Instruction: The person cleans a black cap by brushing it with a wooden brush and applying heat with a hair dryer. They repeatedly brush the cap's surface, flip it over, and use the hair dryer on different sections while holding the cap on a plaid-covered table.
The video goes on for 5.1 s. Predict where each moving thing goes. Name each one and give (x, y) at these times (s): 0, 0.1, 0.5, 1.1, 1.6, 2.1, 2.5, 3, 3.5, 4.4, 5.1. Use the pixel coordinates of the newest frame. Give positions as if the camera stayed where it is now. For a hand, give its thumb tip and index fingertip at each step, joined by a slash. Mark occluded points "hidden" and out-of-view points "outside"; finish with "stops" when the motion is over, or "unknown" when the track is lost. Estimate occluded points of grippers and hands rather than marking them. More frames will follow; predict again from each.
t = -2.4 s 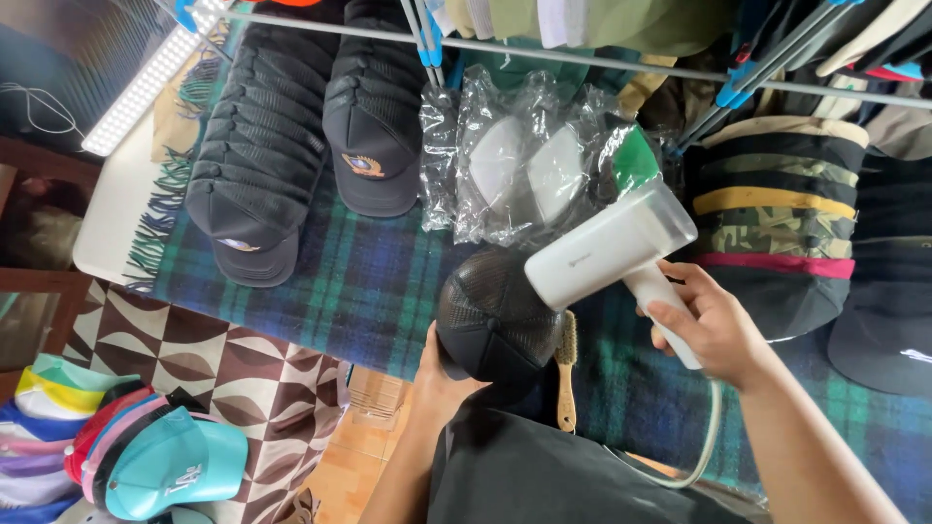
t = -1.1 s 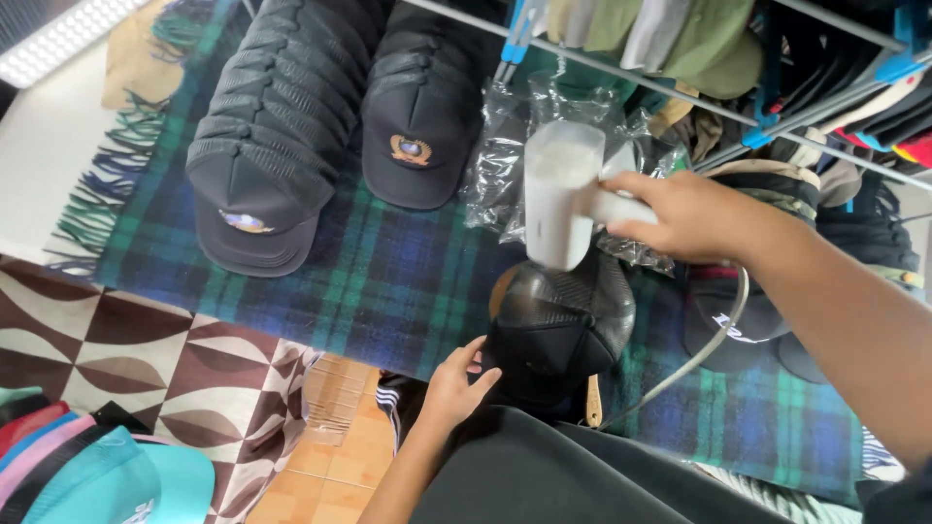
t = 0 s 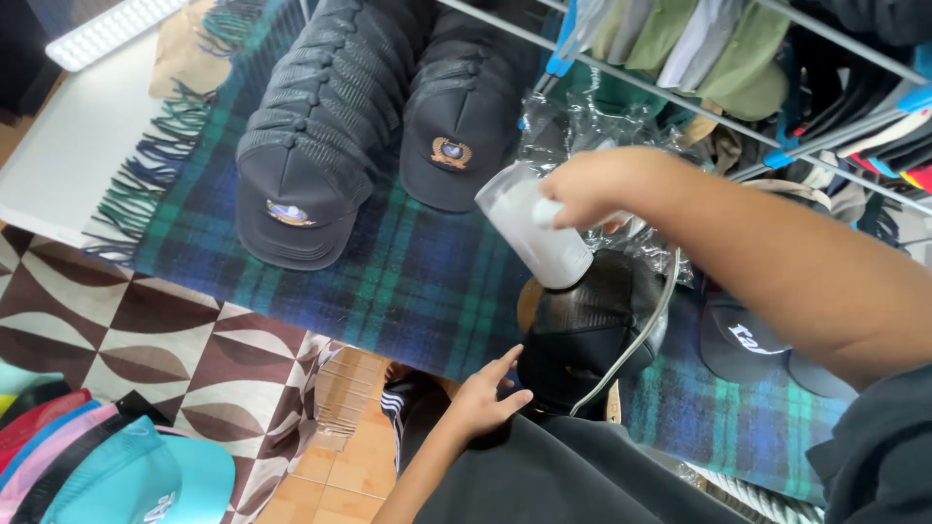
white handheld dryer (steamer): (534, 226) (568, 205) (692, 220) (707, 325) (721, 329) (710, 330) (706, 357) (641, 438) (624, 444) (681, 378) (705, 322)
black mesh cap with blue and yellow badge: (590, 332) (593, 332) (595, 331) (571, 330) (603, 327) (612, 317) (626, 326) (616, 332) (618, 331) (626, 327) (629, 333)
left hand: (527, 394)/(521, 347) (529, 392)/(521, 346) (528, 364)/(515, 333) (515, 361)/(503, 337) (581, 392)/(556, 396) (653, 428)/(644, 425) (670, 310)/(681, 284) (661, 309)/(669, 281) stops
right hand: (556, 222)/(565, 216) (593, 209)/(600, 205) (735, 254)/(731, 228) (723, 363)/(707, 351) (728, 369)/(712, 355) (714, 377)/(700, 363) (695, 404)/(686, 391) (600, 470)/(600, 463) (586, 476)/(579, 466) (688, 428)/(674, 409) (699, 369)/(700, 354)

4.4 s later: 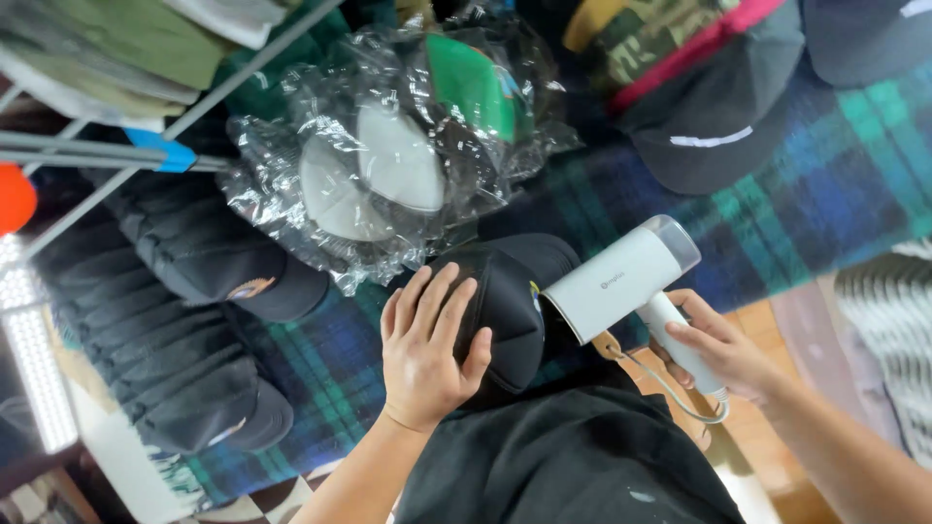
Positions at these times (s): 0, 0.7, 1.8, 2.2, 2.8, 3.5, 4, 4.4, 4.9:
white handheld dryer (steamer): (626, 284) (590, 214) (666, 229) (660, 226) (666, 257) stops
black mesh cap with blue and yellow badge: (502, 317) (513, 317) (498, 331) (476, 320) (482, 394) (504, 361) (509, 341) (552, 348) (584, 336)
left hand: (487, 329)/(473, 282) (487, 323)/(472, 281) (429, 345)/(433, 319) (379, 368)/(389, 349) outside/(366, 429) (394, 388)/(379, 342) (447, 369)/(451, 379) (449, 402)/(468, 390) (472, 405)/(495, 348)
right hand: (674, 326)/(653, 306) (632, 269)/(634, 233) (671, 280)/(674, 259) (633, 288)/(642, 264) (634, 379)/(633, 349) (560, 354)/(569, 363) (546, 385)/(551, 405) (628, 264)/(640, 261) (665, 258)/(617, 252)

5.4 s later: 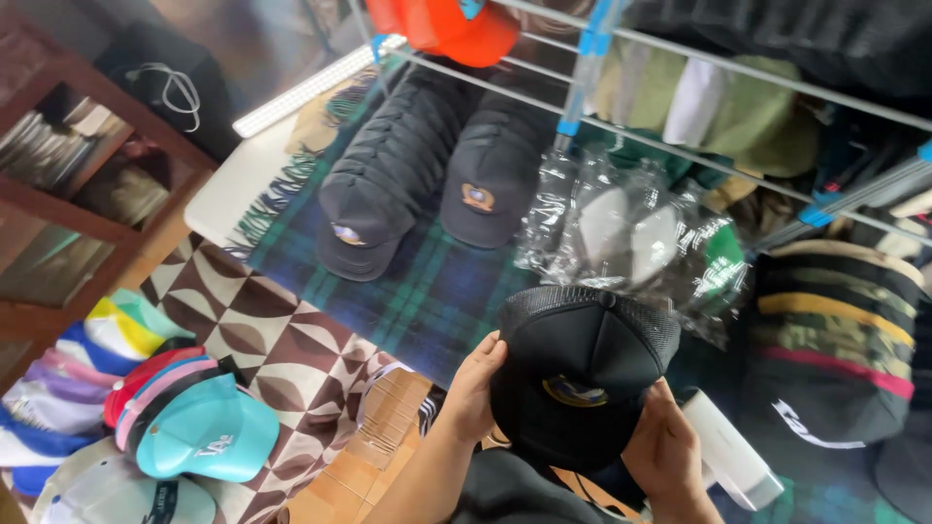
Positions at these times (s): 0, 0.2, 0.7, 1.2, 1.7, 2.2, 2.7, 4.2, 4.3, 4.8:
black mesh cap with blue and yellow badge: (580, 373) (514, 335) (362, 261) (360, 248) (355, 247) (356, 241) (361, 241) (278, 207) (278, 205) (296, 211)
stack of nested black mesh caps: (376, 178) (376, 178) (376, 178) (376, 178) (376, 178) (370, 197) (375, 199) (297, 169) (295, 167) (303, 174)
left hand: (505, 343)/(520, 335) (442, 333)/(454, 311) (324, 277)/(312, 260) (332, 258)/(315, 237) (312, 201)/(321, 203) (317, 184)/(327, 184) (331, 173)/(339, 171) (261, 141)/(277, 152) (257, 141)/(274, 152) (232, 154)/(255, 167)
right hand: (649, 395)/(641, 368) (573, 360)/(570, 337) (401, 271)/(414, 265) (399, 242)/(422, 240) (410, 230)/(428, 235) (422, 205)/(440, 212) (424, 194)/(442, 200) (324, 147)/(344, 156) (321, 138)/(342, 153) (357, 150)/(364, 171)

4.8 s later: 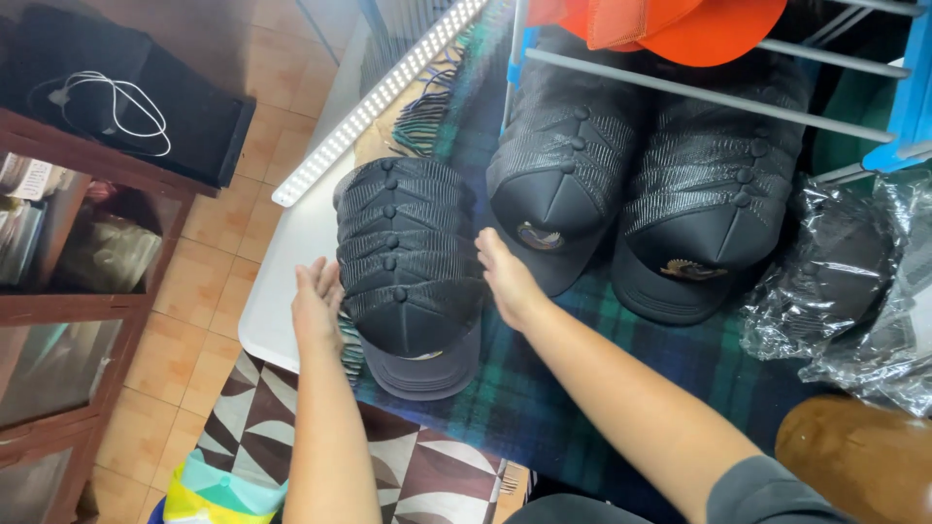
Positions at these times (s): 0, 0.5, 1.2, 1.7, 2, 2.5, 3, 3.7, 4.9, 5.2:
black mesh cap with gold wreath badge: (693, 247) (693, 247) (693, 247) (692, 233) (691, 232) (778, 367) outside outside (879, 509) (835, 486)
left hand: (297, 266)/(322, 261) (359, 359)/(345, 344) (633, 317)/(601, 301) (648, 295)/(618, 291) (590, 301)/(568, 286) (529, 279)/(504, 266) (653, 373)/(652, 355) outside (794, 417)/(775, 415) (740, 448)/(733, 447)
right hand: (491, 227)/(481, 237) (468, 340)/(470, 309) (708, 320)/(710, 317) (683, 297)/(687, 306) (700, 310)/(702, 300) (832, 440)/(827, 411) outside outside outside outside

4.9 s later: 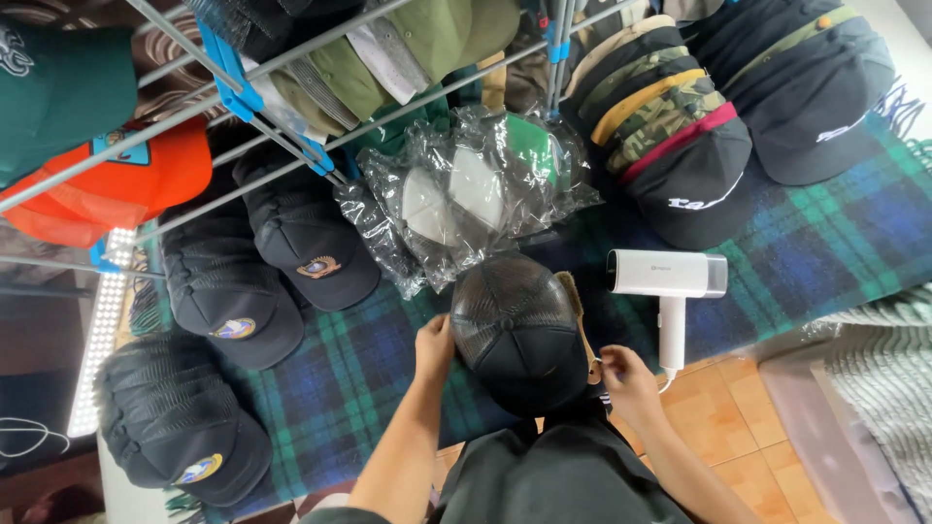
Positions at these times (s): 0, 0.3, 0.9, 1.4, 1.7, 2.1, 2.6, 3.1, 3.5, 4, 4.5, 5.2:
wooden brush: (580, 323) (580, 323) (570, 271) (613, 365) (548, 255) (577, 317) (477, 299) (443, 378) (447, 272) (610, 337) (524, 237) (585, 309)
left hand: (455, 315)/(463, 318) (468, 354)/(475, 355) (500, 345)/(441, 309) (501, 341)/(439, 311) (504, 342)/(435, 311) (471, 361)/(446, 336) (502, 385)/(500, 375) (497, 393)/(496, 398) (495, 397)/(490, 399) (514, 391)/(499, 375) stops
right hand: (606, 369)/(600, 354) (588, 355)/(593, 338) (591, 309)/(584, 278) (637, 397)/(628, 358) (574, 274)/(562, 259) (615, 329)/(606, 305) (520, 307)/(512, 301) (452, 348)/(465, 347) (459, 261)/(455, 260) (632, 365)/(621, 339) (560, 261)/(548, 245) (588, 352)/(596, 326)

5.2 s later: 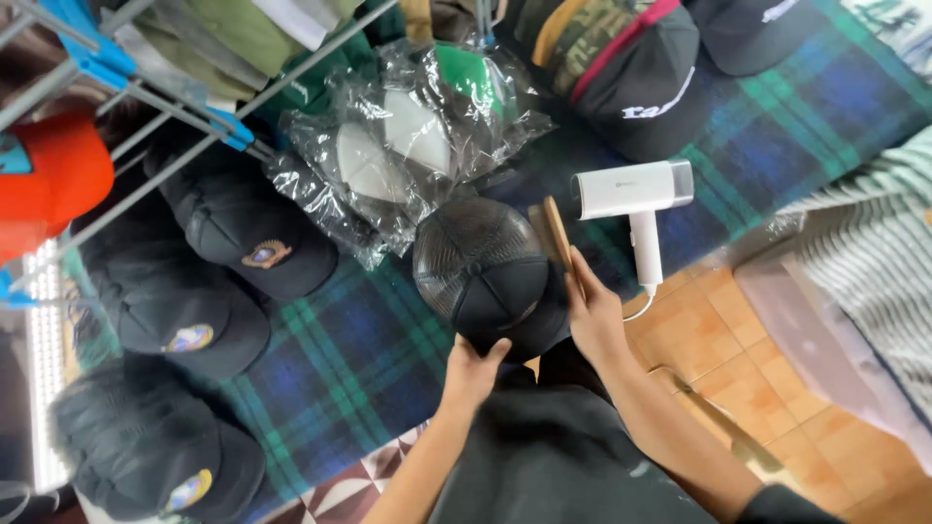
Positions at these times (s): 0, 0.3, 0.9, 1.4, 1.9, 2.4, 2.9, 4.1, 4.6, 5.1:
wooden brush: (559, 240) (548, 362) (653, 359) (569, 258) (567, 372) (472, 307) (447, 311) (557, 260) (433, 305) (371, 268)
left hand: (507, 341)/(480, 324) (475, 329)/(491, 320) (425, 329)/(478, 331) (435, 327)/(475, 334) (488, 347)/(489, 338) (490, 341)/(475, 329) (483, 345)/(467, 335) (507, 341)/(492, 323) (474, 339)/(430, 310) (400, 303)/(388, 274)
right hand: (570, 282)/(573, 255) (559, 404)/(562, 372) (648, 404)/(647, 384) (575, 309)/(582, 276) (588, 421)/(582, 394) (523, 305)/(522, 316) (500, 279)/(459, 302) (587, 278)/(569, 286) (528, 240)/(509, 229) (527, 225)/(510, 192)

